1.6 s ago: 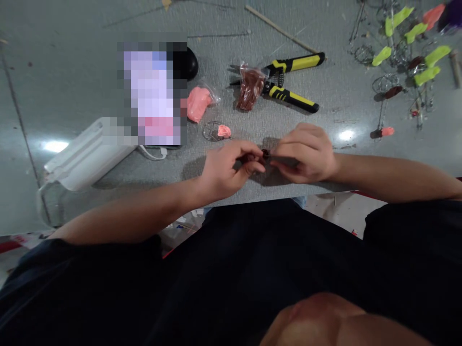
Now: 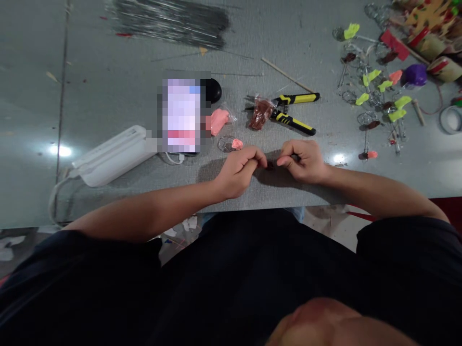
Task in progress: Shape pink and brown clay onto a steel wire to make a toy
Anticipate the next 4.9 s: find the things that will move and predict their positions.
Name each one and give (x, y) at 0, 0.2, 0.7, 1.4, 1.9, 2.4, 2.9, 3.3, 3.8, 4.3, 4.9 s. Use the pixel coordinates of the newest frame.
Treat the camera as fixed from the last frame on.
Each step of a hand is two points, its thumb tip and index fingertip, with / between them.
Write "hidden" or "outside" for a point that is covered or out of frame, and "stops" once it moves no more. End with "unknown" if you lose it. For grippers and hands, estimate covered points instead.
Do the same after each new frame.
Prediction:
left hand: (255, 160)/(264, 169) (263, 164)/(266, 163) (266, 158)/(270, 155) (270, 161)/(269, 167) (265, 159)/(260, 168) (212, 111)/(225, 122) (180, 105)/(177, 93) (175, 120)/(182, 105) (172, 126)/(173, 118) (251, 190)/(245, 196) (255, 194)/(263, 193)
right hand: (273, 162)/(278, 165) (282, 150)/(274, 158) (296, 146)/(265, 174) (272, 167)/(265, 157) (295, 136)/(287, 135) (284, 137)/(282, 136) (284, 133)/(283, 133) (288, 126)/(283, 129) (284, 131)/(283, 136) (286, 128)/(277, 129) (278, 146)/(286, 151)

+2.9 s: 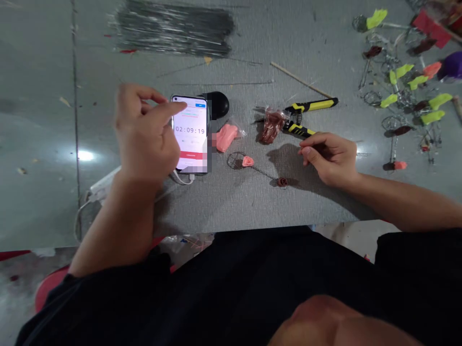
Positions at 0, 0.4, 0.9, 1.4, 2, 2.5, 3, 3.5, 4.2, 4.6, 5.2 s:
left hand: (189, 122)/(185, 110) (184, 137)/(191, 121) (182, 148)/(182, 140) (265, 212)/(259, 217) (270, 220)/(279, 217) (277, 191)/(284, 190) (288, 198)/(296, 200) (279, 180)/(286, 178) (280, 177)/(282, 173) (282, 176)/(282, 175) (274, 185)/(274, 169)
right hand: (299, 149)/(297, 148) (304, 143)/(298, 145) (300, 150)/(298, 151) (302, 145)/(291, 144) (293, 164)/(301, 168) (300, 186)/(296, 171) (287, 220)/(285, 191) (286, 179)/(280, 178) (283, 176)/(280, 177) (286, 182)/(281, 178) (284, 169)/(281, 170)

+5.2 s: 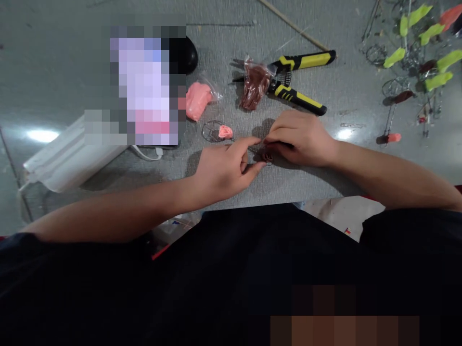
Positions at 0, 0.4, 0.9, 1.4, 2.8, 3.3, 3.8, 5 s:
small piece of brown clay: hidden hidden hidden hidden (265, 178) (270, 181) (268, 190) hidden
left hand: (258, 162)/(258, 144) (264, 166)/(259, 152) (264, 162)/(259, 156) (264, 161)/(260, 157) (259, 187)/(272, 169) (276, 188)/(265, 187) (279, 196)/(263, 195) (267, 173)/(269, 169)
right hand: (268, 142)/(266, 145) (265, 146)/(264, 147) (269, 145)/(264, 149) (278, 144)/(267, 149) (270, 183)/(267, 182) (276, 184)/(273, 182) (278, 192)/(273, 192) (276, 153)/(265, 154)

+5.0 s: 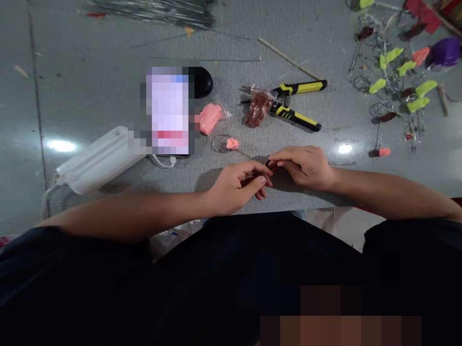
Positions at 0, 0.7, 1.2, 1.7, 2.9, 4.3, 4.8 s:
small piece of brown clay: hidden hidden hidden (273, 175) (278, 154) (277, 189) (274, 172)
left hand: (268, 181)/(271, 177) (264, 191)/(261, 191) (262, 185)/(271, 170) (262, 184)/(266, 182) (260, 177)/(261, 183) (274, 192)/(276, 189) (270, 178)/(274, 176)
right hand: (277, 163)/(267, 163) (278, 202)/(286, 191) (280, 197)/(282, 184) (276, 186)/(275, 178) (282, 160)/(274, 155) (289, 199)/(277, 183) (275, 177)/(273, 175)

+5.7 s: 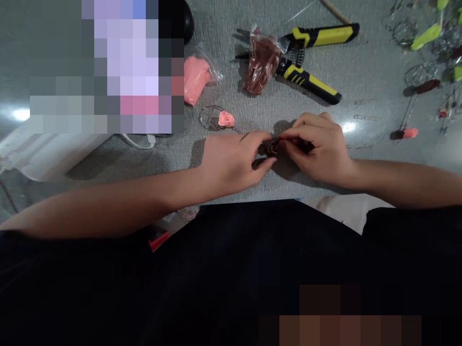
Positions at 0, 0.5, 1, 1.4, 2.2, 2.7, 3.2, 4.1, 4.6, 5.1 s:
left hand: (271, 158)/(269, 144) (270, 154)/(268, 147) (271, 155)/(270, 147) (267, 153)/(268, 143) (260, 174)/(277, 173) (269, 183)/(269, 188) (268, 180)/(267, 185) (246, 175)/(256, 187) (263, 173)/(273, 169) (270, 184)/(273, 184)
right hand: (282, 141)/(279, 141) (287, 145)/(280, 146) (290, 149)/(283, 154) (289, 151)/(282, 155) (282, 175)/(284, 174) (272, 183)/(272, 183) (363, 105)/(329, 117) (279, 171)/(287, 168) (267, 183)/(292, 171) (268, 192)/(294, 174)

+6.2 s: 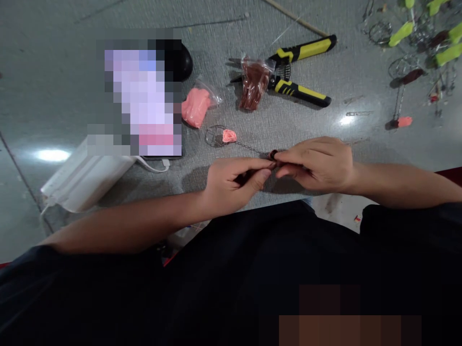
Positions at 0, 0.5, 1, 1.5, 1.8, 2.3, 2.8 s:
left hand: (268, 171)/(276, 169) (267, 170)/(274, 161) (264, 169)/(268, 167) (268, 163)/(269, 164) (269, 162)/(268, 162) (267, 159)/(265, 160) (262, 157)/(262, 158)
right hand: (275, 171)/(271, 163) (278, 169)/(277, 170) (281, 166)/(282, 158) (287, 149)/(282, 118) (283, 158)/(272, 130) (278, 165)/(265, 141) (278, 164)/(266, 145)

